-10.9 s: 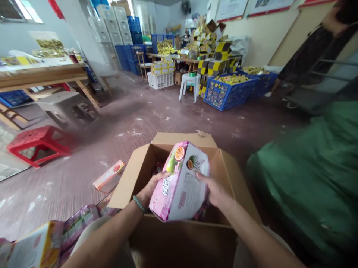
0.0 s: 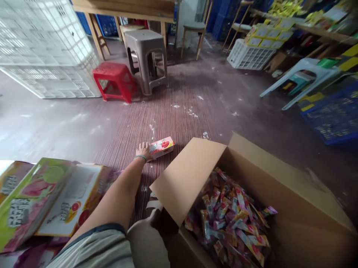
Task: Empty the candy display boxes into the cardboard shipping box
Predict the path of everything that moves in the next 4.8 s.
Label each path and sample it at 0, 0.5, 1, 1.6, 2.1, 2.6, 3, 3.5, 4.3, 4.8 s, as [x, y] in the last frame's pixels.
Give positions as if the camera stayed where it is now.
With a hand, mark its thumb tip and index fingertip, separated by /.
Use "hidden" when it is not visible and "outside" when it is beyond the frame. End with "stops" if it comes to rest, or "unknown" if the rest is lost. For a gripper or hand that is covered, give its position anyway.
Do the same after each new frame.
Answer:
orange grapefruit candy box: [161, 147] [153, 148] outside outside outside outside outside outside [280, 240] [263, 214]
left hand: [160, 153]/[150, 142] [152, 152]/[147, 155] outside/[225, 254] outside outside outside outside outside/[303, 240] [256, 197]/[256, 198] [235, 183]/[236, 183]

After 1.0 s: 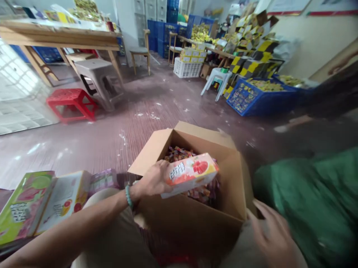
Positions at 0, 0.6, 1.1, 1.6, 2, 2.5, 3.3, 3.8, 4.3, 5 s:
orange grapefruit candy box: [189, 174] [192, 188] [194, 183] [203, 178] [197, 173] [199, 165] [197, 160] [192, 154] [195, 148] [192, 142]
left hand: [169, 186]/[167, 170] [181, 181]/[172, 186] [183, 177]/[175, 181] [205, 170]/[211, 176] [197, 161]/[203, 167] [200, 158]/[199, 153] [185, 147]/[188, 149] [177, 145]/[180, 146] [190, 143]/[186, 138] [184, 143]/[182, 139]
right hand: [241, 211]/[244, 198] [193, 195]/[196, 193] [222, 179]/[215, 176] [227, 161]/[212, 160] [213, 165]/[205, 164] [211, 160]/[213, 160] [223, 157]/[224, 159] [237, 163]/[235, 165] [214, 166]/[221, 160] unknown

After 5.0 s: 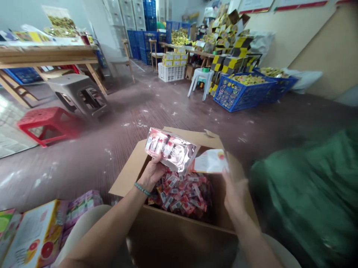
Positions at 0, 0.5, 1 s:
orange grapefruit candy box: [172, 151] [187, 168] [194, 168]

